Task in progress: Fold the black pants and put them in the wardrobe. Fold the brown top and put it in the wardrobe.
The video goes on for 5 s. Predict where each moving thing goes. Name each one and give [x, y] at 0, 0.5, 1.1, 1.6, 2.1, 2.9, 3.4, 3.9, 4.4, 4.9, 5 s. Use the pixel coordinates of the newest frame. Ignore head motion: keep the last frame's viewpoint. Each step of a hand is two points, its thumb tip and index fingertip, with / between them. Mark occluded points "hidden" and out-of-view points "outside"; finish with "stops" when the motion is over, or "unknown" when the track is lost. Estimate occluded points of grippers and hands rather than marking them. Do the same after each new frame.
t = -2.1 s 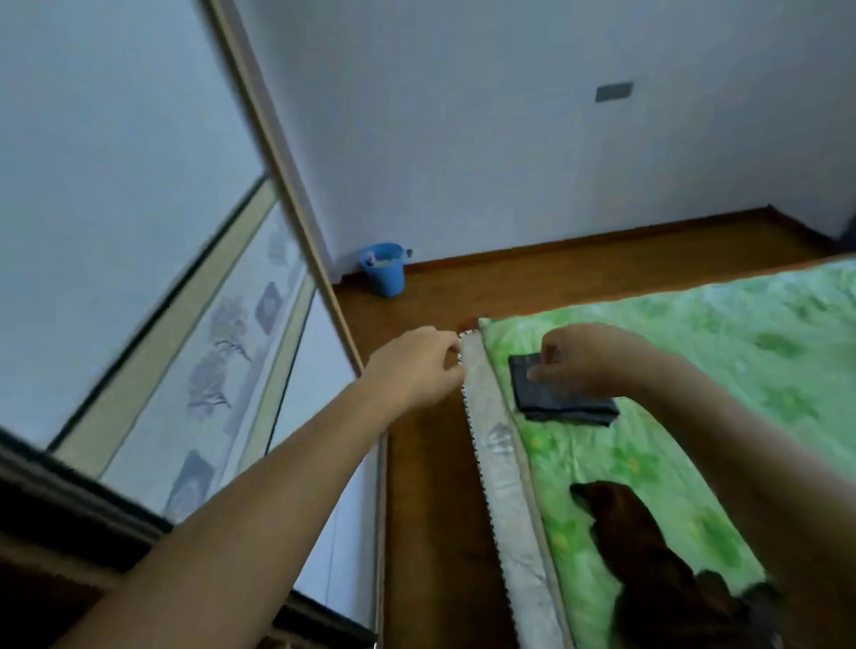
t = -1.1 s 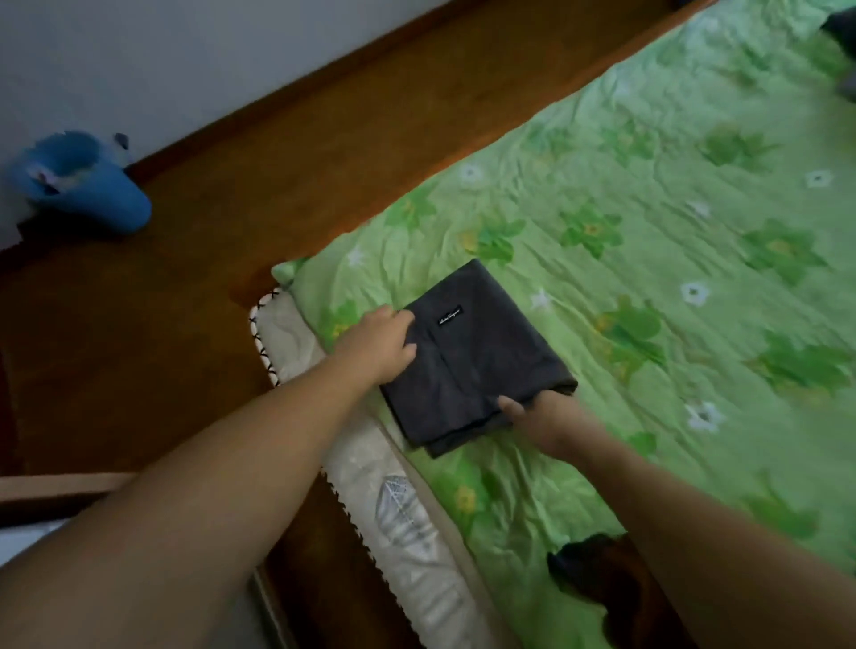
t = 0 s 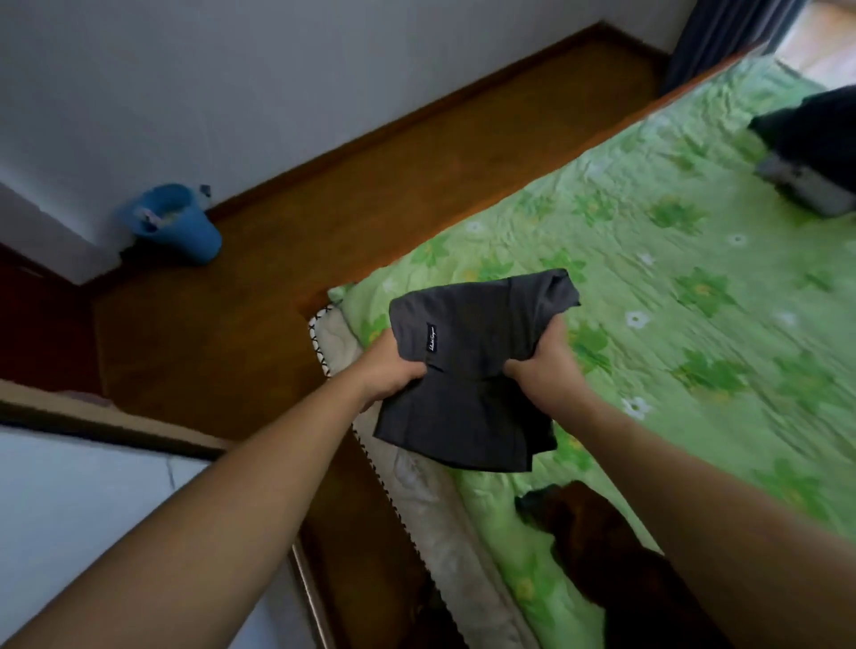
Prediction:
folded black pants: [472, 371] [393, 559] hidden hidden hidden hidden hidden hidden hidden hidden hidden
left hand: [425, 372]/[431, 348] [306, 628]/[263, 512] unknown
right hand: [503, 366]/[535, 324] [428, 528]/[407, 465] unknown

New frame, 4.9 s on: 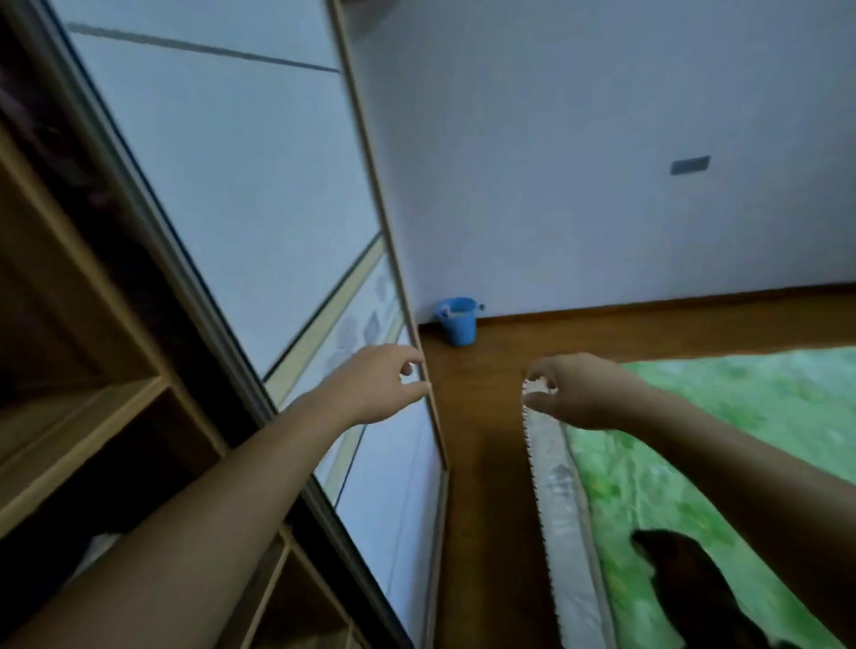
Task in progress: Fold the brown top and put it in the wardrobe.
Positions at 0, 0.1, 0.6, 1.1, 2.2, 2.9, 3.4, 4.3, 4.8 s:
brown top with gray trim: [702, 602] [702, 602] [702, 602] [702, 602] outside outside outside outside outside
left hand: [432, 382]/[424, 358] [497, 385]/[490, 362] [660, 474]/[667, 458] [739, 593]/[761, 602] outside outside outside outside outside
right hand: [518, 398]/[525, 381] [586, 408]/[593, 391] [804, 532]/[824, 538] outside outside outside outside outside outside

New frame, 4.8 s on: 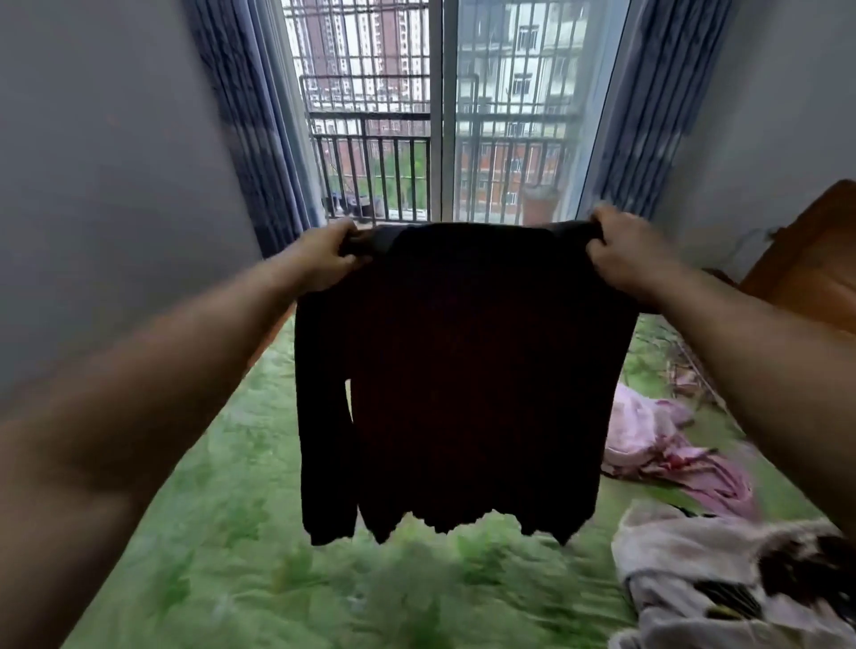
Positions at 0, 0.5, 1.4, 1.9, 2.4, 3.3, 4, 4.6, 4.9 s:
brown top with gray trim: [468, 381] [468, 407] [478, 605] [479, 648] [479, 648] [479, 648] outside outside outside
left hand: [361, 261]/[357, 250] [372, 419]/[381, 412] outside outside [427, 577]/[427, 559] [391, 510]/[384, 491] [342, 599]/[345, 584] [402, 622]/[410, 595] [393, 582]/[411, 567]
right hand: [592, 242]/[589, 233] [559, 398]/[568, 392] outside outside [488, 582]/[491, 568] [518, 515]/[517, 493] [372, 579]/[376, 559] [465, 575]/[464, 566] [423, 604]/[422, 566]

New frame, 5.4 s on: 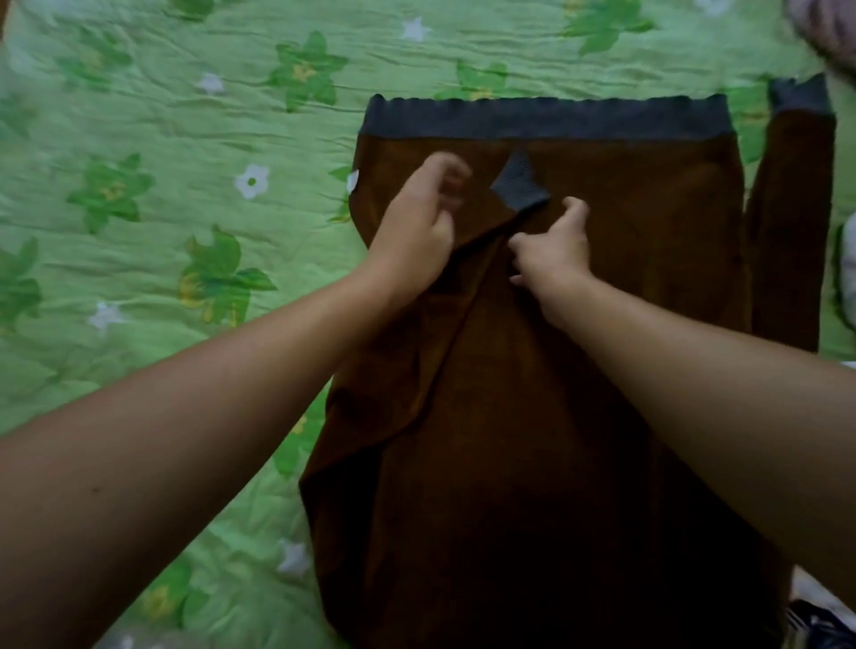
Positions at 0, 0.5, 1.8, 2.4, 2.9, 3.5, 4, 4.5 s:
brown top with gray trim: [562, 388] [562, 380] [560, 407] [572, 397] [560, 389] [558, 400] [551, 395] [544, 400]
left hand: [437, 220]/[468, 183] [422, 269]/[417, 240] [341, 349]/[345, 337] [375, 504]/[367, 484] [336, 532]/[340, 477] [338, 400]/[353, 353] [326, 412]/[357, 423] [291, 421]/[300, 413]
right hand: [518, 229]/[569, 194] [549, 183]/[537, 175] [493, 337]/[495, 334] [495, 444]/[483, 450] [387, 525]/[395, 503] [347, 624]/[357, 587] [323, 619]/[346, 591] [321, 639]/[343, 617]

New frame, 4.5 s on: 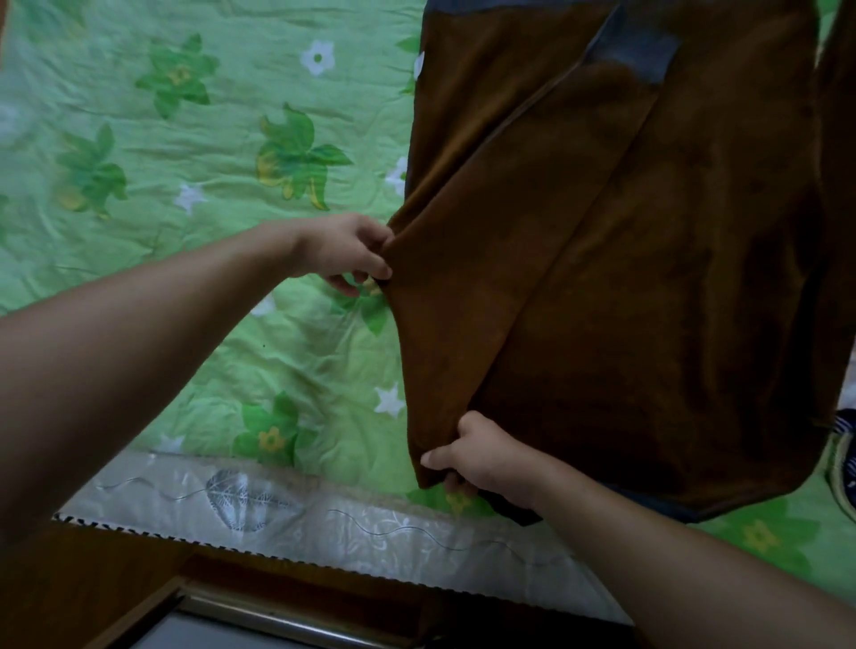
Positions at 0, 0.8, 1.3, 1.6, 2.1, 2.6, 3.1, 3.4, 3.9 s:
brown top with gray trim: [615, 254] [610, 255] [615, 228] [618, 237] [582, 255] [614, 255] [603, 252] [606, 240] [585, 243]
left hand: [383, 277]/[390, 270] [507, 142]/[514, 114] [470, 79]/[480, 51] [546, 130]/[547, 87] [776, 393]/[793, 332] [809, 373]/[814, 349] [847, 272]/[806, 255] [840, 249]/[831, 185] [644, 237]/[602, 200]
right hand: [423, 457]/[438, 443] [605, 118]/[610, 97] [576, 29]/outside [600, 77]/[607, 46] [846, 240]/outside outside/[848, 171] outside/[826, 64] outside/[842, 45] [643, 71]/[643, 87]

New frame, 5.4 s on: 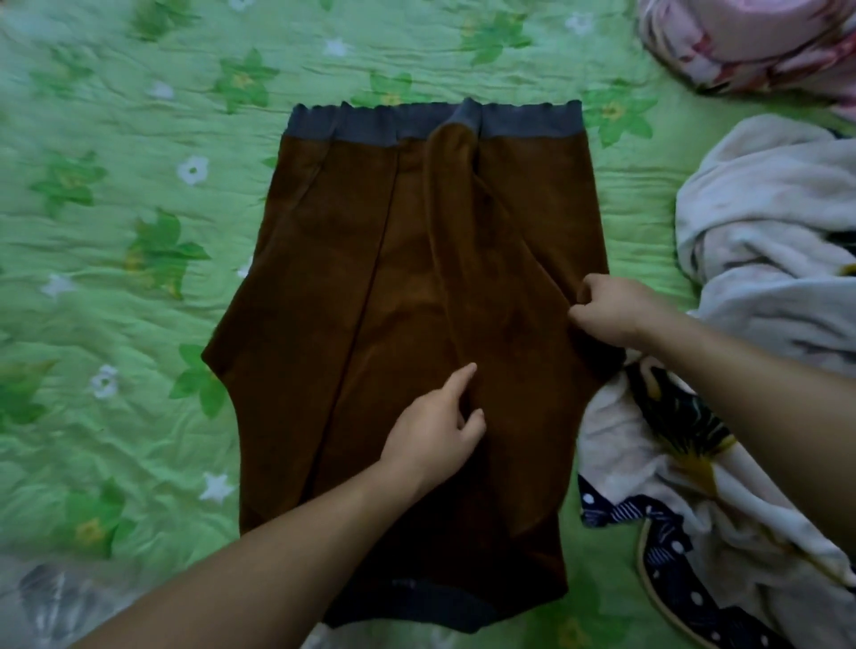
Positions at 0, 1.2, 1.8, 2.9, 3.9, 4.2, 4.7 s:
brown top with gray trim: [415, 355] [429, 316] [416, 339] [395, 300] [424, 350] [425, 360] [418, 336]
left hand: [482, 409]/[471, 354] [437, 208]/[426, 156] [410, 224]/[407, 179] [229, 392]/[255, 365] [309, 497]/[324, 446] [297, 369]/[283, 321] [241, 274]/[239, 265]
right hand: [572, 309]/[584, 308] [494, 176]/[483, 158] [504, 209]/[503, 170] [551, 395]/[531, 359] [511, 498]/[494, 453] [510, 355]/[532, 322] [557, 263]/[561, 250]

